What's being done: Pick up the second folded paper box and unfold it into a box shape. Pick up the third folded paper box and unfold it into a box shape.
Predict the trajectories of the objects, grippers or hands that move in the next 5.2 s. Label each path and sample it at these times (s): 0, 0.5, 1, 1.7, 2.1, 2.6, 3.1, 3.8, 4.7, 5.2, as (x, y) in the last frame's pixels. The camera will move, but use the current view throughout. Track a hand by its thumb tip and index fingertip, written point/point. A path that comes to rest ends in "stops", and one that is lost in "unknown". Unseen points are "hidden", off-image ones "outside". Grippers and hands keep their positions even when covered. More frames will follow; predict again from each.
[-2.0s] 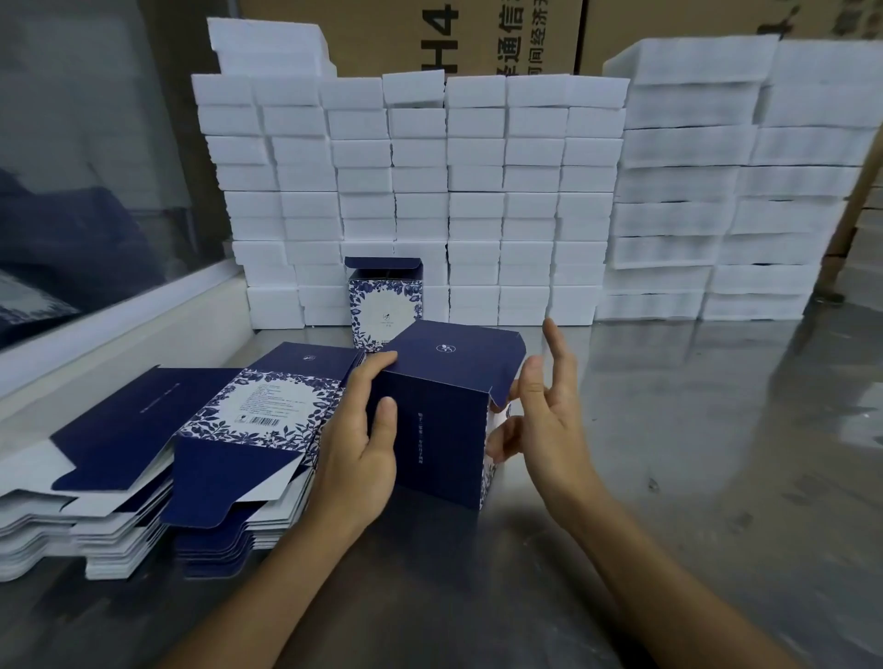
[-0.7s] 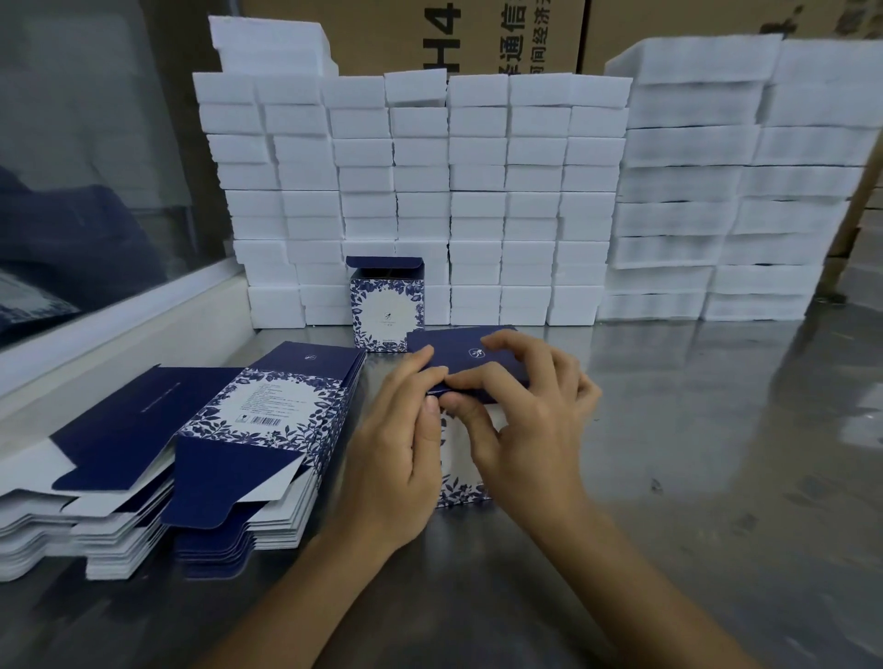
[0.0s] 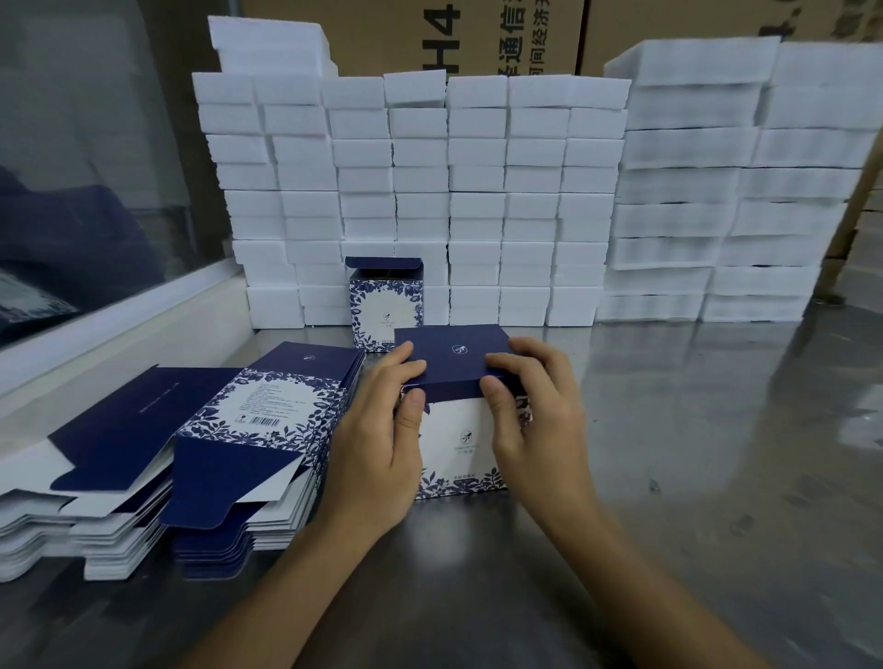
navy floral paper box: (458, 410) (453, 407) (441, 405) (438, 388) (456, 335) (436, 312) (430, 307) (421, 307) (439, 317) (439, 317)
navy floral paper box: (208, 425) (208, 425) (208, 425) (208, 425) (208, 425) (208, 425) (208, 425) (208, 425) (219, 434) (232, 427)
left hand: (412, 388)/(424, 363) (411, 387)/(423, 368) (395, 384)/(406, 360) (440, 424)/(430, 350) (433, 439)/(432, 443) (434, 431)/(428, 439) (435, 430)/(430, 439) (436, 436)/(425, 444) (330, 421)/(293, 423) (302, 416)/(292, 388)
right hand: (492, 378)/(491, 359) (505, 373)/(500, 364) (506, 373)/(504, 359) (479, 384)/(471, 343) (494, 325)/(485, 293) (456, 310)/(455, 271) (438, 318)/(441, 268) (413, 353)/(415, 313) (511, 413)/(500, 417) (502, 418)/(494, 426)

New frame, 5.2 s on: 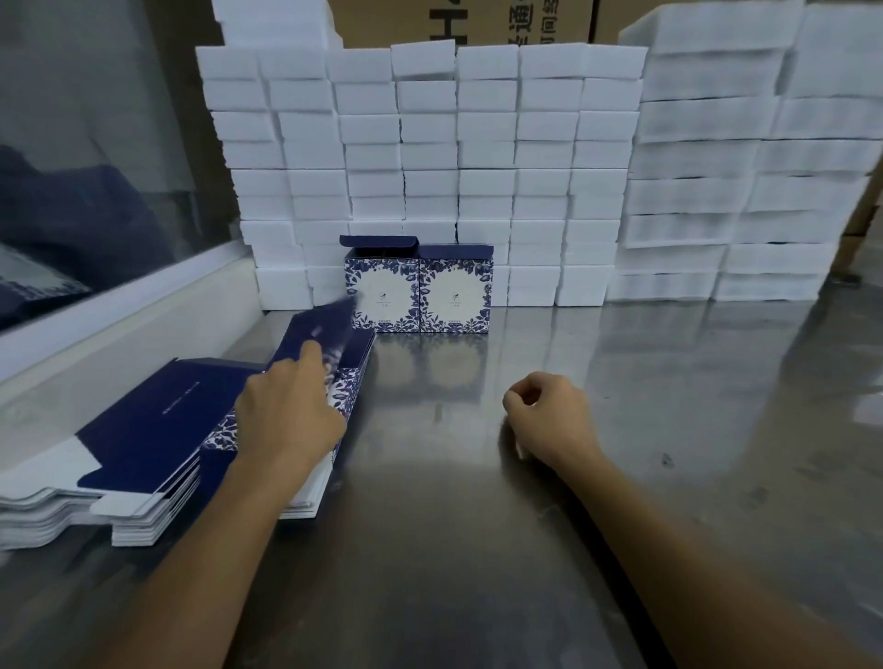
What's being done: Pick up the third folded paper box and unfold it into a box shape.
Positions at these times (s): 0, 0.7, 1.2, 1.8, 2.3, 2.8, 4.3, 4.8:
navy floral paper box: (248, 403) (362, 347) (467, 369) (490, 382) (500, 379) (463, 364) (475, 367) (466, 360)
left hand: (316, 393)/(306, 365) (448, 393)/(462, 385) (441, 387)/(378, 337) (429, 367)/(410, 344) (388, 358)/(407, 359) (437, 365)/(469, 351) (407, 370)/(399, 428) (389, 355)/(403, 394)
right hand: (514, 396)/(506, 403) (474, 357)/(446, 374) (570, 360)/(547, 372) (550, 388)/(545, 372) (614, 338)/(565, 344) (502, 340)/(479, 310) (595, 336)/(590, 340) (570, 351)/(542, 329)

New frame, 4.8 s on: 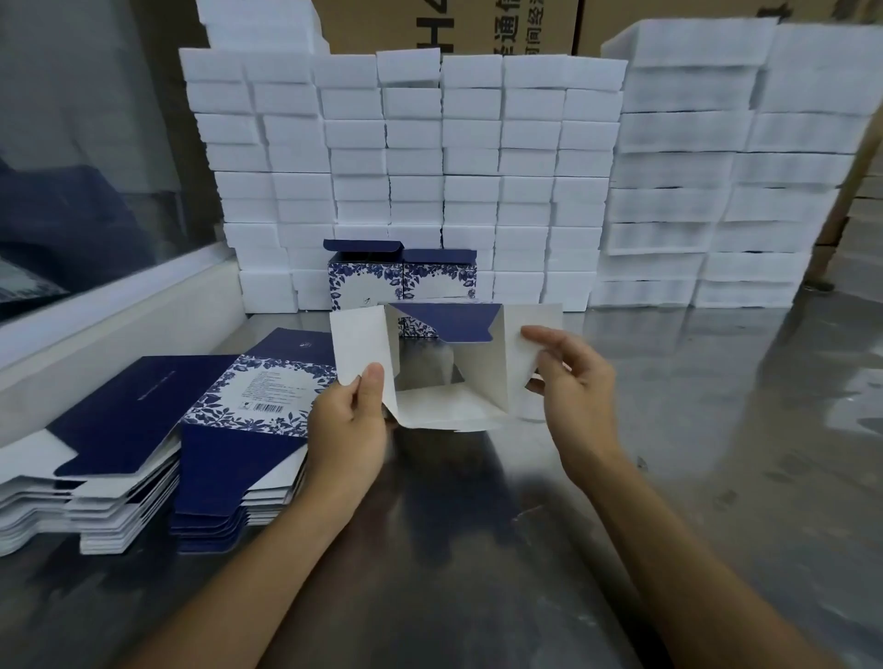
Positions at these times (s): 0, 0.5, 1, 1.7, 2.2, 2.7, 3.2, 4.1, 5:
navy floral paper box: (444, 364) (433, 347) (451, 355) (434, 346) (424, 343) (433, 345) (441, 351) (432, 368) (438, 374)
left hand: (369, 359)/(383, 398) (347, 349)/(375, 387) (400, 366)/(390, 400) (412, 391)/(413, 432) (417, 396)/(431, 410) (427, 395)/(438, 411) (418, 402)/(404, 445) (423, 387)/(390, 322) (415, 366)/(405, 357)
right hand: (548, 356)/(520, 334) (537, 407)/(485, 360) (490, 364)/(499, 361) (479, 371)/(477, 420) (435, 402)/(438, 445) (476, 378)/(466, 415) (516, 373)/(502, 402) (524, 341)/(492, 358) (494, 356)/(499, 367)

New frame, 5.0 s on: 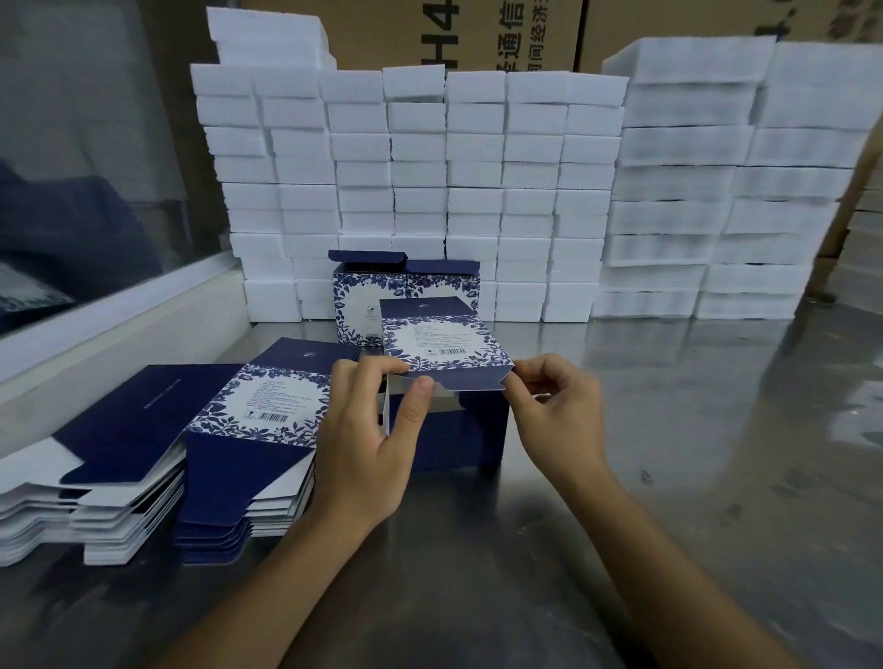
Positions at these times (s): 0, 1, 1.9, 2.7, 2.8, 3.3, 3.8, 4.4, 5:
left hand: (420, 378)/(409, 369) (406, 367)/(396, 370) (440, 409)/(396, 403) (412, 386)/(374, 440) (424, 398)/(378, 451) (426, 412)/(378, 464) (411, 450)/(384, 475) (406, 413)/(405, 408) (414, 382)/(418, 366)
right hand: (498, 368)/(503, 379) (473, 430)/(484, 380) (505, 332)/(508, 386) (502, 343)/(500, 380) (507, 343)/(499, 375) (508, 342)/(501, 372) (515, 342)/(503, 373) (505, 359)/(501, 368) (435, 388)/(428, 371)

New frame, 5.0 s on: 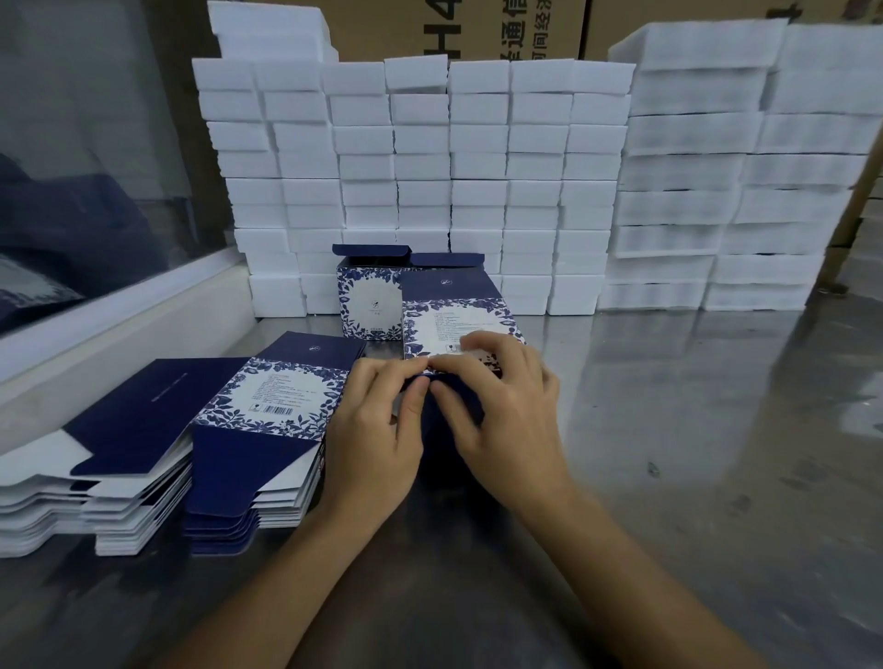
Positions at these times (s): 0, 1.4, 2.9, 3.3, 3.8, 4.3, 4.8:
navy floral paper box: (458, 366) (453, 378) (453, 339) (446, 354) (462, 369) (444, 347) (438, 347)
left hand: (418, 375)/(423, 359) (423, 398)/(404, 347) (395, 384)/(397, 372) (429, 399)/(391, 354) (446, 404)/(414, 407) (462, 427)/(383, 344) (439, 427)/(381, 339)
right hand: (439, 381)/(433, 363) (501, 364)/(501, 348) (529, 381)/(515, 366) (510, 385)/(492, 366) (532, 346)/(493, 367) (490, 353)/(471, 410) (464, 390)/(467, 444)

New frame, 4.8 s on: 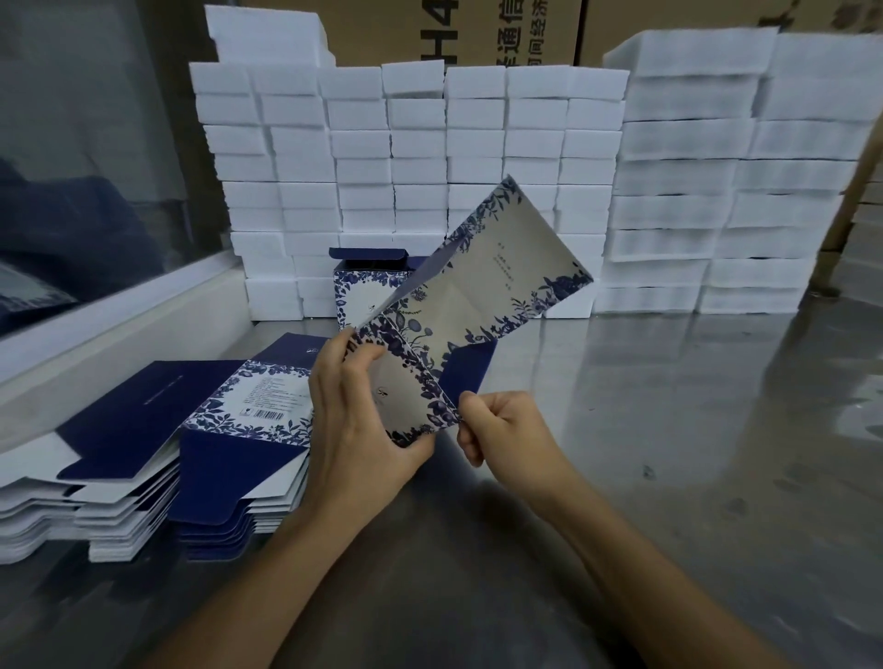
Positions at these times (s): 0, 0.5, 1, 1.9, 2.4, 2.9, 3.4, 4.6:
navy floral paper box: (435, 350) (453, 361) (462, 367) (460, 374) (434, 371) (445, 364) (436, 376) (449, 373)
left hand: (436, 430)/(379, 343) (446, 440)/(394, 343) (457, 446)/(402, 341) (428, 382)/(429, 381) (406, 357)/(398, 347) (450, 391)/(439, 455) (419, 386)/(400, 461) (374, 352)/(404, 359)
right hand: (461, 393)/(465, 447) (497, 377)/(502, 429) (535, 367)/(530, 413) (523, 331)/(497, 342) (492, 343)/(484, 336) (503, 331)/(505, 326) (508, 347)/(509, 329) (527, 340)/(535, 340)

